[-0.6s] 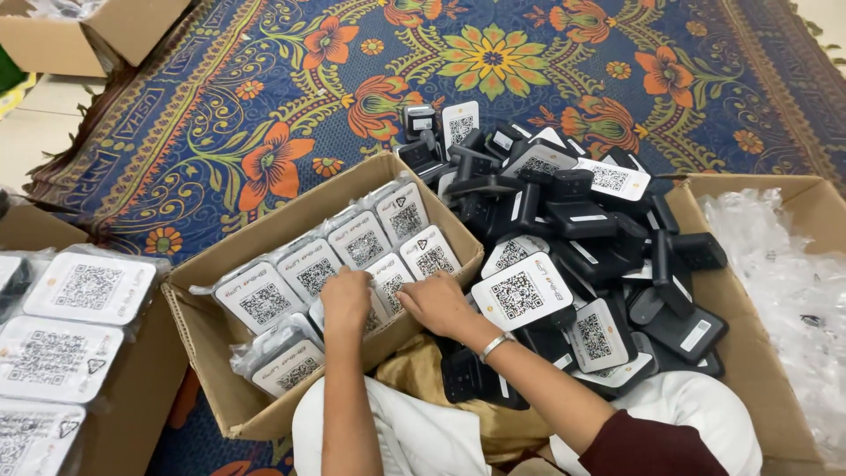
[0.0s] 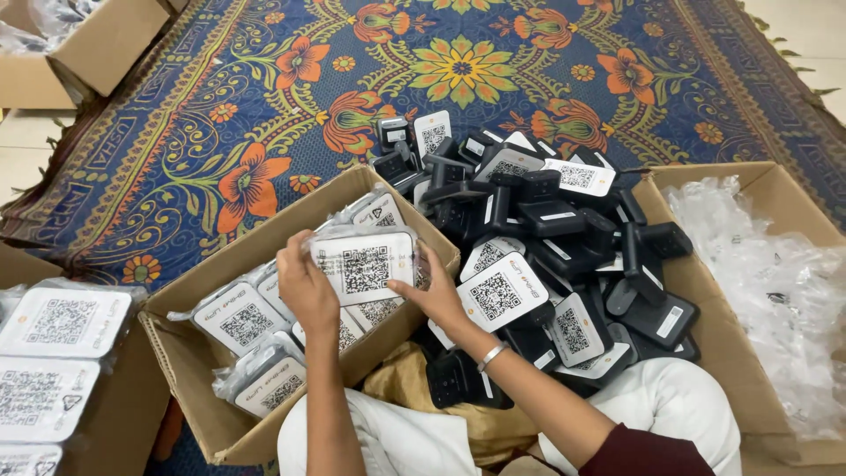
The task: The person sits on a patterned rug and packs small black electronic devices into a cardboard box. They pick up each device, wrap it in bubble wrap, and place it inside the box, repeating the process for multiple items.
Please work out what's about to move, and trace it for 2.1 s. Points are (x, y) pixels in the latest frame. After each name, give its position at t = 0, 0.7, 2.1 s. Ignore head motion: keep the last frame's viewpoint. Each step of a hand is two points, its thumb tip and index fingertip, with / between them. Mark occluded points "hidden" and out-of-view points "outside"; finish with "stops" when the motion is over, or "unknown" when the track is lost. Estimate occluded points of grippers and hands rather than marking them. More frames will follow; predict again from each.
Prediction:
black device with white QR code face: (364, 267) (484, 324) (599, 323)
clear plastic bag: (361, 262) (487, 316) (499, 267)
left hand: (305, 251)/(309, 232) (427, 270)/(440, 270) (434, 269)/(443, 260)
right hand: (391, 285)/(416, 245) (522, 338)/(523, 307) (607, 349)/(617, 307)

